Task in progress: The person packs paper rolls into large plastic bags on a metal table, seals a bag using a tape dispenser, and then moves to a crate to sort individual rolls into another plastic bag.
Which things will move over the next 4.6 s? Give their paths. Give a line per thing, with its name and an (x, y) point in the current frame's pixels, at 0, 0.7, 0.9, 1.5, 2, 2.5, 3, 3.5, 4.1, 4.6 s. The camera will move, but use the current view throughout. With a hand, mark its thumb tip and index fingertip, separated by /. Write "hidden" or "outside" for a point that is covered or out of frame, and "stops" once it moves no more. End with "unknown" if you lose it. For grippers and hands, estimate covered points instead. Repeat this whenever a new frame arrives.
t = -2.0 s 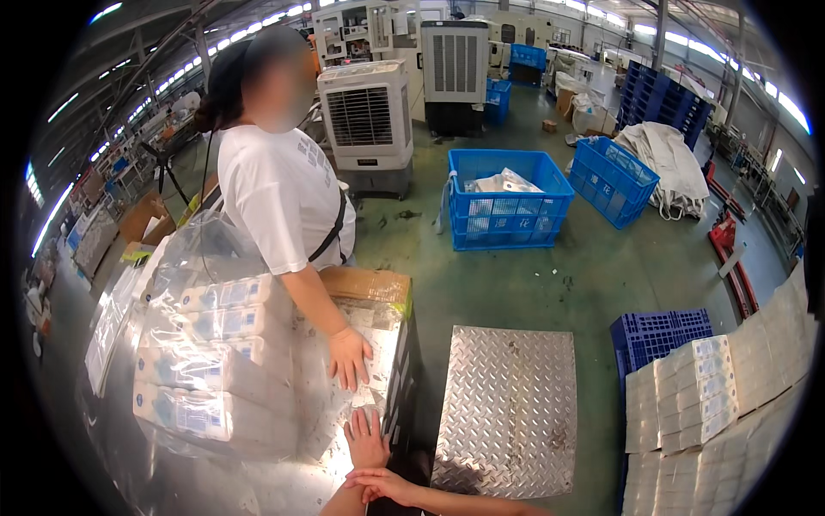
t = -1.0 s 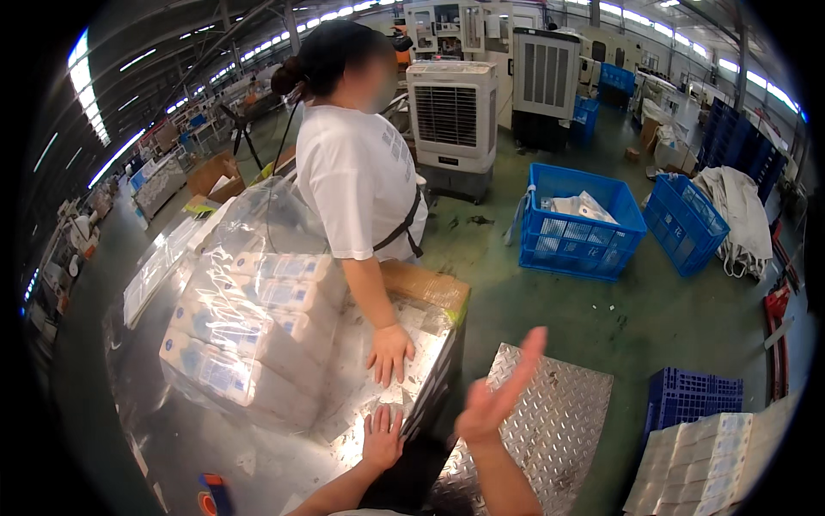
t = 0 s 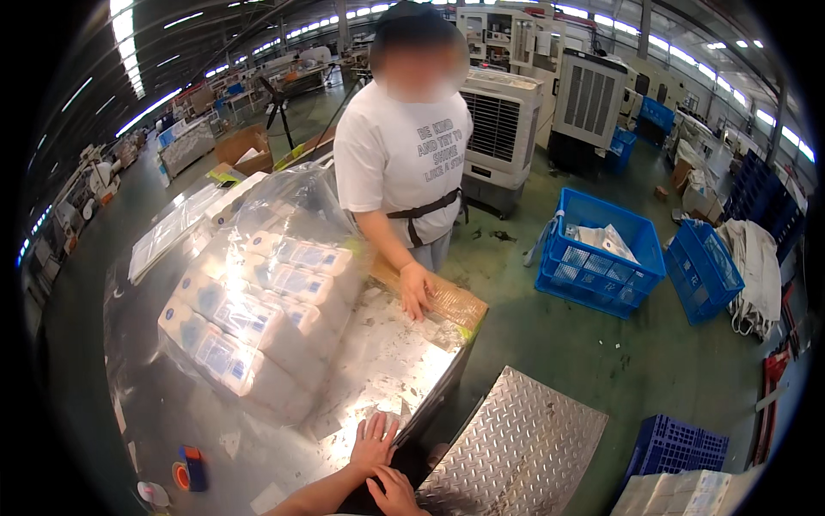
left hand: (394, 449)/(396, 422) (404, 446)/(406, 422) (407, 446)/(408, 421) (409, 441)/(412, 417) (393, 472)/(395, 453) (401, 478)/(403, 485) (382, 494)/(365, 505) (387, 494)/(367, 507) (384, 504)/outside (384, 502)/(372, 514)
right hand: (370, 483)/(374, 470) (366, 469)/(369, 455) (372, 467)/(373, 453) (378, 467)/(378, 451) (373, 482)/(372, 471) (400, 475)/(398, 475) (370, 495)/(369, 501) (385, 494)/(381, 494) (378, 511)/(375, 510) (389, 508)/(388, 506)

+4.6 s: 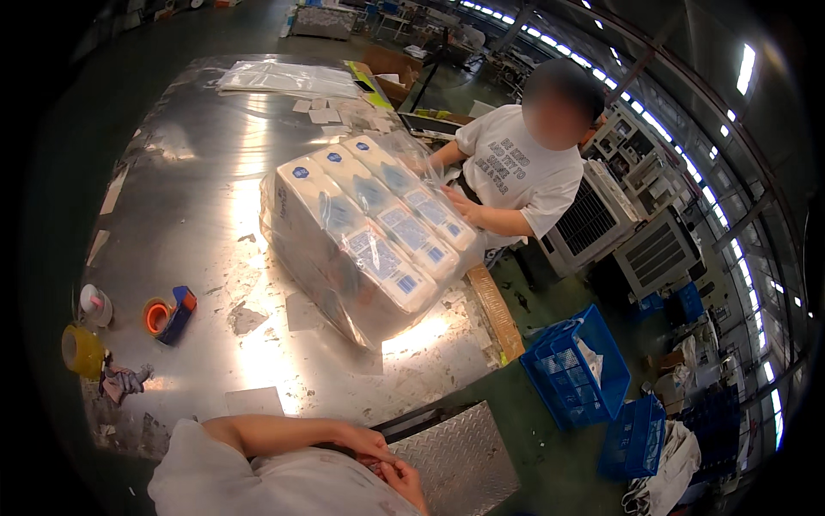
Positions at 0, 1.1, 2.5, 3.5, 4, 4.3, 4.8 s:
left hand: (397, 459)/(371, 464) (304, 342)/(292, 318) (348, 355)/(374, 384) (373, 351)/(406, 372) (379, 386)/(390, 408) (367, 388)/(358, 398) (376, 403)/(366, 411)
right hand: (382, 464)/(377, 462) (382, 481)/(380, 481) (416, 427)/(388, 408) (457, 419)/(423, 396) (381, 429)/(372, 427) (381, 432)/(380, 428) (387, 408)/(413, 399)

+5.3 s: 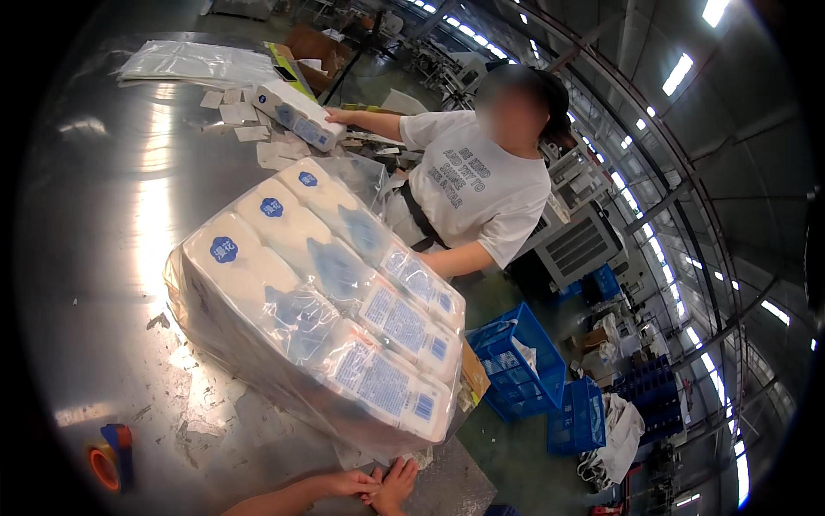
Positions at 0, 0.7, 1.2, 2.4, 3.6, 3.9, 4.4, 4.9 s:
left hand: (378, 489)/(367, 500) (380, 493)/(383, 498) (369, 484)/(358, 493) (250, 432)/(223, 405) unknown
right hand: (377, 477)/(399, 466) (376, 475)/(405, 464) (370, 474)/(397, 462) (361, 466)/(388, 456) stops

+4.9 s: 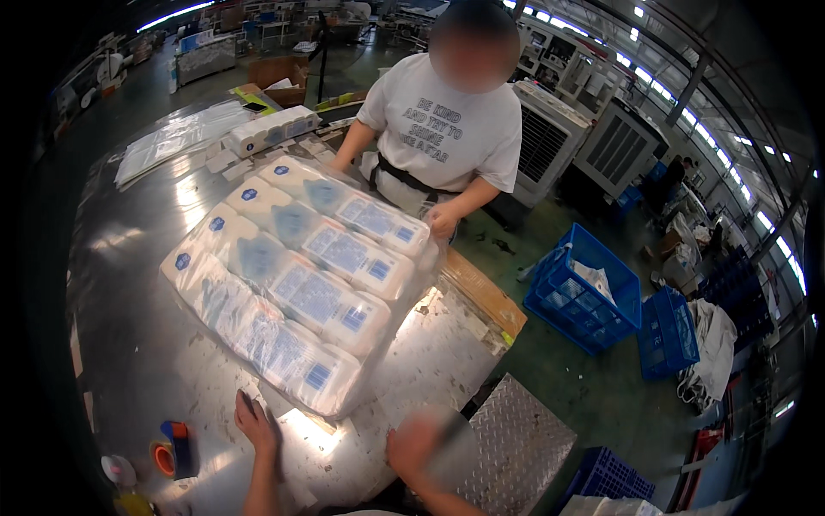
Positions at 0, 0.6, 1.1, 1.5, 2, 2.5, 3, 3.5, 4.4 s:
left hand: (256, 405)/(240, 392) (247, 367)/(240, 354) (250, 369)/(238, 357) (233, 381)/(228, 367) (235, 388)/(229, 376) (268, 380)/(250, 365) (271, 376)/(252, 366) (276, 378)/(260, 363) (271, 373)/(255, 358)
right hand: (393, 433)/(416, 416) (434, 354)/(439, 348) (443, 322)/(445, 319) (458, 329)/(456, 326) (430, 333)/(436, 324) (412, 348)/(422, 330) (411, 346)/(421, 328) (411, 344)/(422, 327) (408, 410)/(419, 388)

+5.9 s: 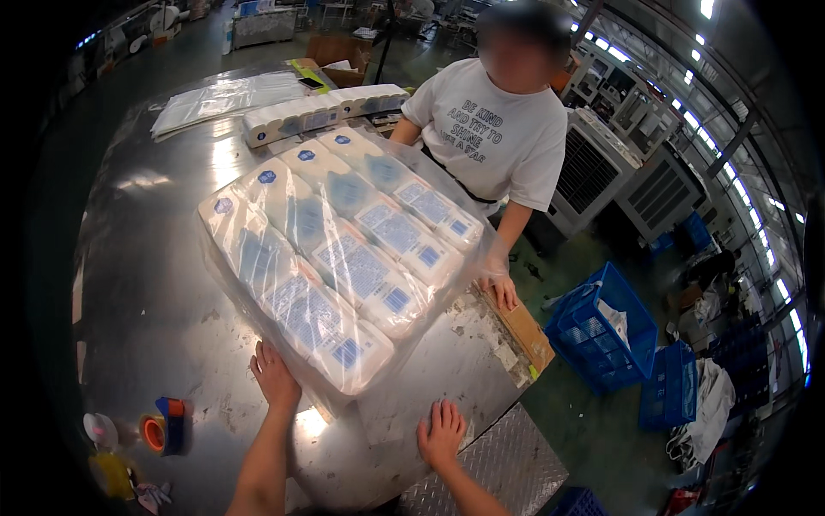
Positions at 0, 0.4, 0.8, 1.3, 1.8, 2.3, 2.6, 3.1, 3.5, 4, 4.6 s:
large clear plastic bag of paper roll packs: (342, 252) (342, 252) (342, 252) (342, 252) (342, 252) (342, 252) (342, 252) (342, 252) (337, 254) (330, 252) (320, 286)
left hand: (287, 367)/(272, 346) (287, 365)/(268, 346) (286, 363)/(270, 341) (283, 364)/(268, 340) (286, 366)/(269, 343) (281, 447)/(267, 425) (203, 464)/(184, 447) (227, 459)/(204, 445) (295, 424)/(275, 406) (312, 407)/(306, 394) (191, 392)/(192, 386)

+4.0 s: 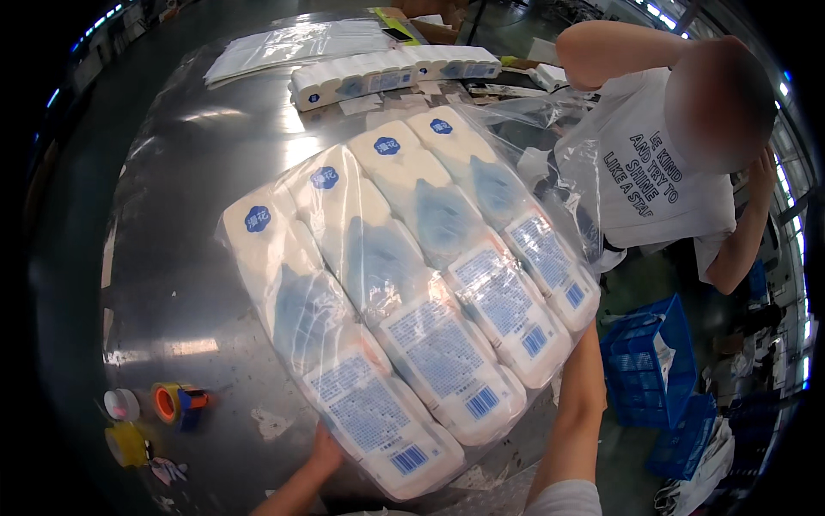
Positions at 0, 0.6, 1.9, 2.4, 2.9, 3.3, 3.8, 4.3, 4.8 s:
large clear plastic bag of paper roll packs: (410, 290) (388, 315) (356, 339) (345, 337) (337, 356) (337, 339) (338, 381) (336, 416) (336, 417)
long white pack of paper rolls: (455, 62) (455, 62) (455, 62) (455, 62) (455, 62) (455, 62) (455, 62) (525, 399) (482, 494)
left hand: (352, 425)/(348, 407) (222, 383)/(225, 373) (309, 496)/(267, 466) (289, 493)/(281, 484) (285, 483)/(287, 480) (276, 468)/(279, 468) (258, 473)/(262, 472) outside outside/(436, 502)
right hand: (584, 256)/(565, 250) (494, 417)/(492, 397) (325, 493)/(318, 472) (357, 503)/(347, 485) (494, 407)/(555, 380) (481, 403)/(476, 410) (526, 453)/(536, 441) (517, 461)/(512, 447) outside

